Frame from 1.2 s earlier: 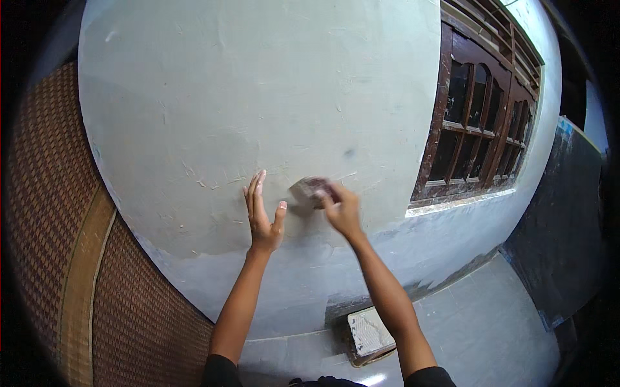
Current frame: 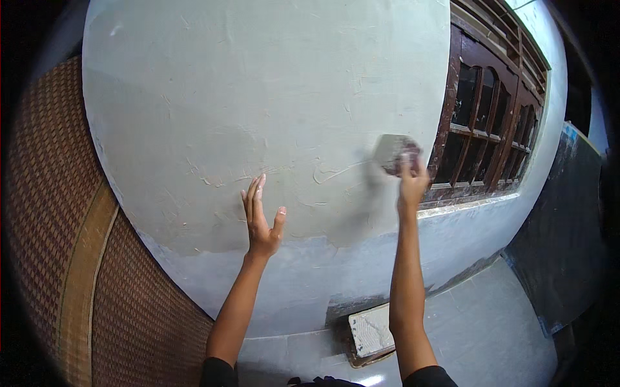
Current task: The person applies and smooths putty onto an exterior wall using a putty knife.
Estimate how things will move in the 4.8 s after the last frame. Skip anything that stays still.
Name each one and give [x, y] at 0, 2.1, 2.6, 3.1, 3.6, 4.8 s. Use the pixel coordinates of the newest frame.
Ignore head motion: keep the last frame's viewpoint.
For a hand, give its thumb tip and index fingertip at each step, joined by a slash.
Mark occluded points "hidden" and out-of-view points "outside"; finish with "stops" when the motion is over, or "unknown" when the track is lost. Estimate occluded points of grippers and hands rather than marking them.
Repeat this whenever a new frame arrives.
red putty scraper: [398, 155] [365, 189] [313, 205] [344, 203] [408, 181] [376, 182]
left hand: [281, 208]/[263, 178] [289, 207]/[267, 177] [298, 207]/[277, 175] [289, 211]/[268, 182] unknown
right hand: [403, 154]/[401, 150] [370, 189]/[372, 184] [324, 204]/[326, 197] [359, 203]/[362, 196] [410, 185]/[411, 180] [383, 185]/[383, 180]

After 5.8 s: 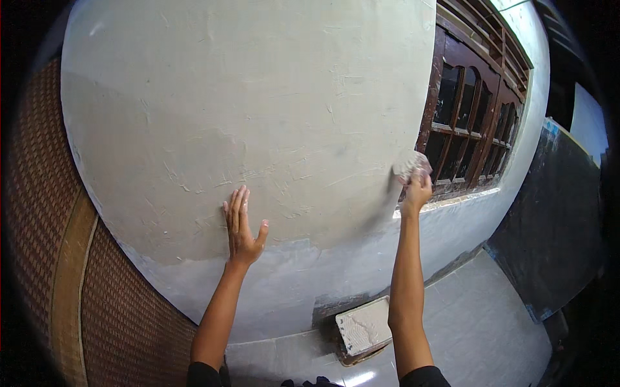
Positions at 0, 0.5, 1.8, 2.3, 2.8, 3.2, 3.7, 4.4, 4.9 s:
red putty scraper: [412, 167] [367, 174] [393, 234] [385, 296] [374, 328] [365, 333] [368, 339] [375, 336] [376, 324]
left hand: [263, 222]/[246, 192] [265, 233]/[249, 205] [309, 277]/[297, 256] [339, 319]/[331, 305] unknown
right hand: [411, 167]/[412, 164] [373, 174]/[374, 172] [401, 237]/[400, 231] [389, 296]/[388, 294] [377, 327]/[376, 325] [371, 332]/[369, 331] [374, 337]/[370, 335] [376, 331]/[371, 333] [379, 320]/[375, 322]

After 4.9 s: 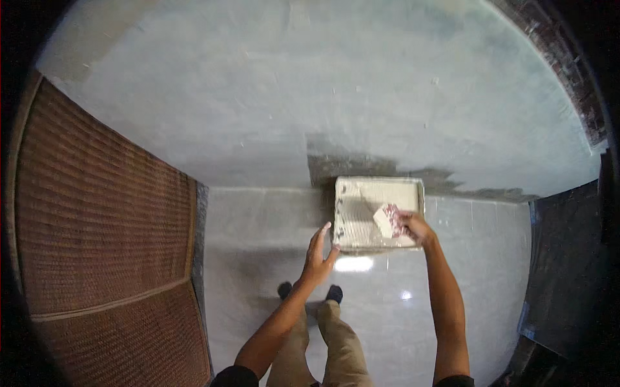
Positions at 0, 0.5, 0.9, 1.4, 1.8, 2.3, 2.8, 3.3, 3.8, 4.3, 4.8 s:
red putty scraper: [389, 221] [386, 183] [341, 23] hidden hidden hidden hidden hidden hidden hidden hidden
left hand: [336, 246]/[327, 224] [237, 164]/[221, 128] [102, 86]/[91, 55] unknown
right hand: [396, 218]/[389, 218] [395, 188]/[386, 177] [371, 30]/[353, 18] unknown

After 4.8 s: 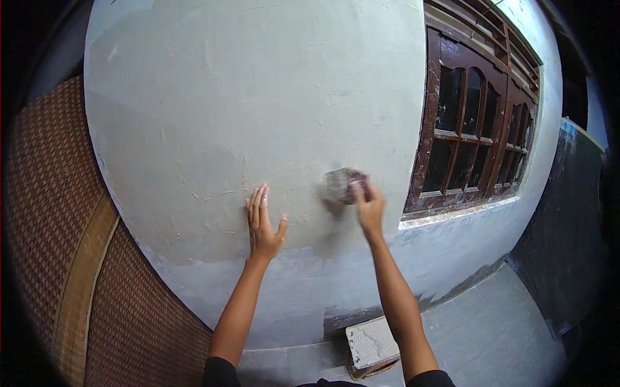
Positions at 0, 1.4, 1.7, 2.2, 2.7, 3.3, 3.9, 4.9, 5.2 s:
red putty scraper: [347, 186] [376, 163] [347, 169] [380, 169] [375, 155] [327, 170] [372, 165] [351, 166] [326, 166]
left hand: [283, 216]/[264, 188] [281, 214]/[263, 187] [288, 215]/[270, 187] [283, 218]/[266, 191] [289, 216]/[271, 187] [286, 216]/[269, 187] [290, 219]/[273, 191] [295, 219]/[279, 190] [293, 216]/[277, 187]
right hand: [356, 184]/[355, 180] [375, 162]/[373, 158] [353, 166]/[355, 163] [380, 168]/[379, 164] [374, 154]/[371, 152] [343, 165]/[345, 162] [374, 164]/[373, 161] [354, 165]/[355, 163] [346, 162]/[347, 157]

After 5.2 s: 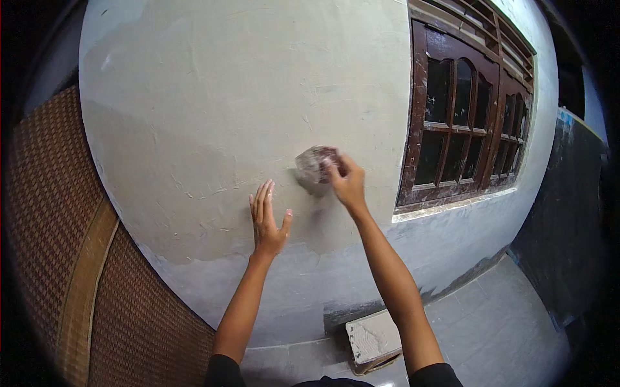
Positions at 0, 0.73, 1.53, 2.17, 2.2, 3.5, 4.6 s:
red putty scraper: [319, 164] [352, 161] [349, 175] [405, 184] [398, 182] [394, 313] [382, 341]
left hand: [288, 213]/[272, 186] [291, 216]/[275, 189] [304, 221]/[289, 194] [315, 234]/[300, 207] [317, 234]/[303, 207] [351, 329]/[342, 313] [362, 367]/[352, 358]
right hand: [338, 159]/[339, 155] [365, 159]/[364, 160] [357, 174]/[358, 170] [406, 182]/[405, 180] [402, 182]/[401, 180] [397, 315]/[397, 312] [387, 342]/[384, 340]

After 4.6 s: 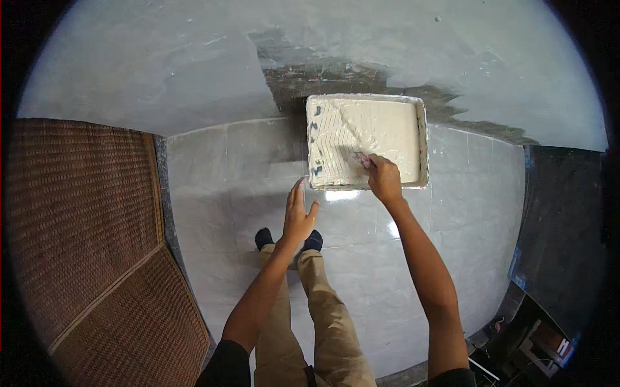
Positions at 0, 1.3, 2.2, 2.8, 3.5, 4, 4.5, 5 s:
red putty scraper: [361, 160] [366, 169] [360, 171] [380, 165] [399, 127] hidden hidden hidden
left hand: [313, 201]/[301, 178] [323, 208]/[308, 186] [326, 216]/[312, 193] [324, 213]/[309, 188] [254, 159]/[228, 105] unknown
right hand: [370, 167]/[367, 159] [367, 160]/[361, 159] [365, 167]/[354, 162] [389, 160]/[385, 159] [418, 136]/[407, 114] unknown

